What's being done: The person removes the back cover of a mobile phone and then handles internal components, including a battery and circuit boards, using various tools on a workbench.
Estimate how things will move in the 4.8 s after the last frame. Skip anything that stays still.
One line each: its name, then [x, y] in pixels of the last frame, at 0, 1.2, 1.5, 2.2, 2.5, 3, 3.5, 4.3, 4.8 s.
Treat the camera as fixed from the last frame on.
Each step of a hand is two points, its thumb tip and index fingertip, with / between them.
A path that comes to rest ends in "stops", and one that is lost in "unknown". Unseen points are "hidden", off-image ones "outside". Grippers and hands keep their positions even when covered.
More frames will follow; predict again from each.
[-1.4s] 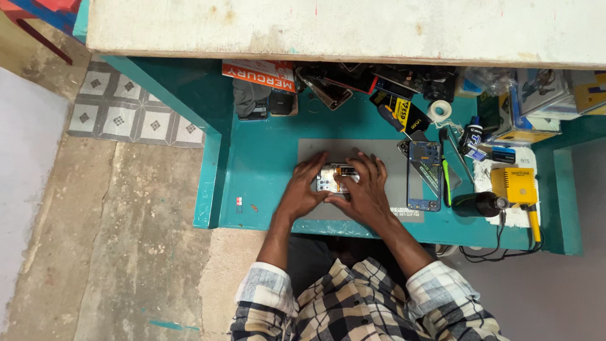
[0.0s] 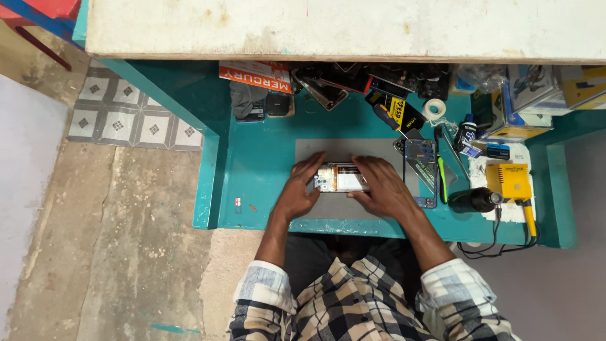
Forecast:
opened phone with exposed battery: [344, 178] [318, 185] [319, 188] [323, 192] [320, 192] [318, 193] [317, 193] [320, 189] [325, 189]
blue phone frame: [420, 172] [416, 174] [417, 175] [367, 176] [379, 178] [378, 183] [380, 185] [381, 183] [380, 190]
left hand: [319, 191]/[324, 153] [308, 169]/[323, 155] [309, 170]/[324, 158] [312, 172]/[333, 161] [301, 169]/[333, 162] [299, 169]/[334, 163] [297, 169]/[333, 162] [301, 166]/[334, 161] [312, 166]/[335, 161]
right hand: [350, 198]/[355, 157] [395, 193]/[424, 179] [397, 196]/[421, 181] [374, 197]/[384, 182] [387, 194]/[399, 181] [395, 187]/[401, 173] [398, 183]/[398, 175] [394, 180]/[393, 176] [394, 181]/[392, 185]

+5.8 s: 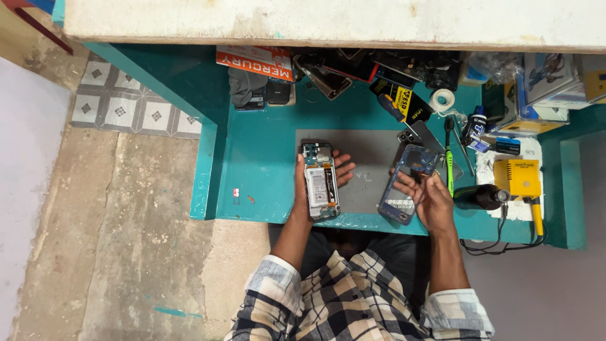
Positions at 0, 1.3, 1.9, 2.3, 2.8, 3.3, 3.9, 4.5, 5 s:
opened phone with exposed battery: [320, 181] [324, 180] [324, 178] [338, 159] [342, 156] [347, 164] [335, 180] [340, 176] [351, 178]
blue phone frame: [409, 183] [421, 181] [420, 181] [419, 179] [421, 175] [431, 179] [420, 171] [422, 166] [422, 166]
left hand: [297, 154]/[337, 151] [299, 153]/[338, 151] [298, 150]/[342, 146] [307, 129]/[362, 120] [311, 128]/[362, 116] [316, 138]/[350, 123] [313, 171]/[322, 164] [338, 179]/[329, 166] [319, 170]/[319, 165]
right hand: [431, 176]/[414, 165] [446, 179]/[425, 175] [442, 181]/[419, 168] [440, 181]/[416, 164] [441, 177]/[419, 159] [446, 172]/[431, 173] [429, 164]/[444, 153] [351, 207]/[365, 166] [362, 204]/[380, 161]

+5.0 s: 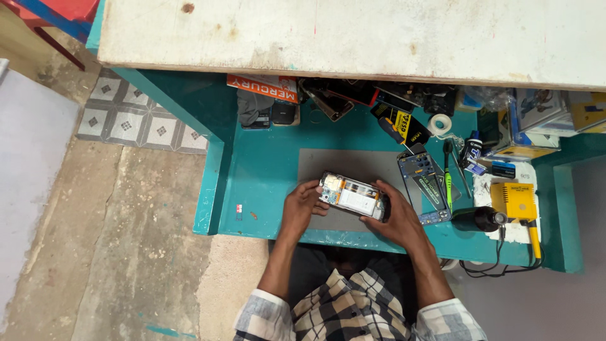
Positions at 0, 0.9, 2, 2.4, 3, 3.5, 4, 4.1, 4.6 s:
green and black brush: [448, 179] [448, 179] [448, 179] [448, 179] [435, 167] [402, 179] [444, 176] stops
left hand: [321, 187]/[320, 182] [332, 209]/[324, 176] [325, 216]/[322, 178] stops
right hand: [363, 222]/[380, 180] [363, 221]/[376, 181] [361, 224]/[374, 185] [394, 186]/[402, 169] [435, 150]/[439, 143] [408, 189]/[405, 175] [395, 185]/[407, 162] [363, 220]/[381, 178] [460, 232]/[517, 240]

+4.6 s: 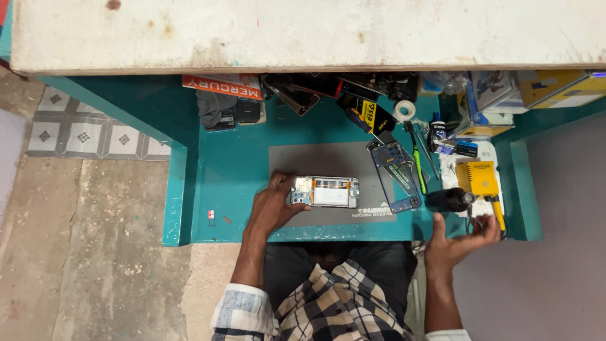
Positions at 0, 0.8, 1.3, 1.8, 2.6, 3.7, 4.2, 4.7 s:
left hand: [308, 212]/[296, 175] [310, 204]/[296, 176] [310, 203]/[296, 176] [312, 206]/[294, 168] [313, 203]/[296, 169] [310, 203]/[297, 170] [311, 206]/[295, 173] [351, 195]/[351, 193]
right hand: [438, 214]/[490, 217] [427, 196]/[465, 189] [425, 197]/[468, 187] [423, 196]/[472, 188] [425, 195]/[470, 187] [428, 196]/[468, 189] [427, 195]/[465, 186] [428, 196]/[469, 191]

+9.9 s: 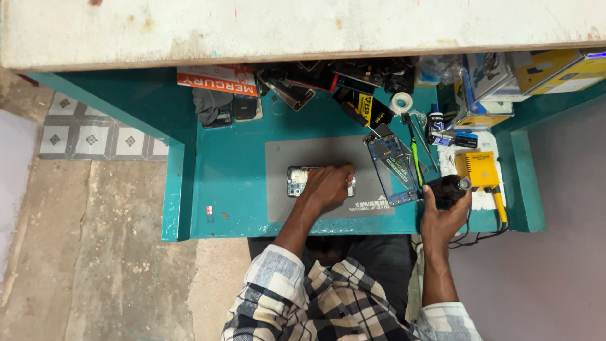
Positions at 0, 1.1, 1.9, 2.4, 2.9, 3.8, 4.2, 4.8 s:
left hand: [344, 184]/[346, 180] [300, 188]/[294, 165] [303, 197]/[290, 164] [303, 197]/[289, 164] [302, 197]/[289, 165] [301, 197]/[286, 164] stops
right hand: [425, 186]/[465, 176] [437, 194]/[492, 202] [329, 200]/[338, 176] [304, 202]/[310, 176] [303, 201]/[307, 175] [304, 200]/[304, 177] [298, 198]/[297, 184] [297, 198]/[300, 179]

